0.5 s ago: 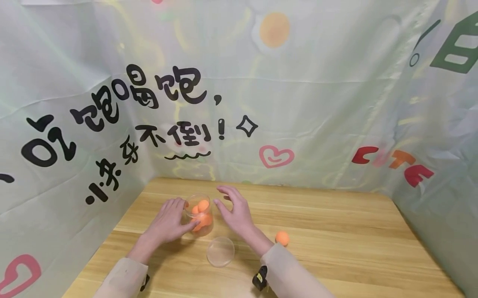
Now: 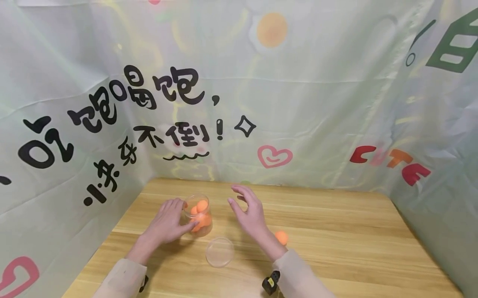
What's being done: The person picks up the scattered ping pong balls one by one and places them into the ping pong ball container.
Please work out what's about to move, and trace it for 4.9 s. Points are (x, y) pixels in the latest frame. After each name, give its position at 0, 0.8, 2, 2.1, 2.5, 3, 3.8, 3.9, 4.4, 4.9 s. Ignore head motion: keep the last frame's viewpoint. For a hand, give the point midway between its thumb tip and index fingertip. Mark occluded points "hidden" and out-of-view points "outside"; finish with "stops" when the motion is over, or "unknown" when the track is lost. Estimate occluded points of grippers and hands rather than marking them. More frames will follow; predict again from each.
orange ping pong ball: (281, 238) (281, 238) (281, 238) (281, 238) (281, 238) (280, 238) (280, 237) (280, 236) (276, 230) (270, 224)
right hand: (233, 194) (256, 196) (281, 220) (282, 222) (281, 230) (280, 238) (280, 239) (279, 238) (277, 233) (271, 227)

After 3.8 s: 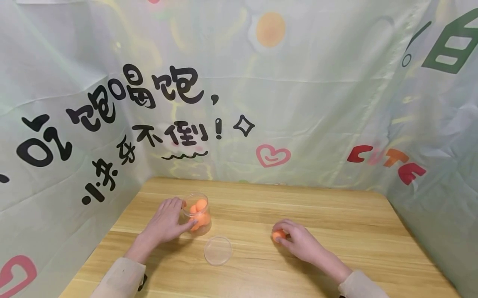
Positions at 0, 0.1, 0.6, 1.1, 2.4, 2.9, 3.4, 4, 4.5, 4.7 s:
orange ping pong ball: (279, 235) (279, 234) (275, 229) (269, 223) (248, 213) (237, 208) (228, 205) (218, 202) (211, 203) (208, 202)
right hand: (278, 237) (278, 236) (275, 231) (269, 226) (250, 215) (239, 210) (229, 207) (219, 204) (211, 204) (209, 203)

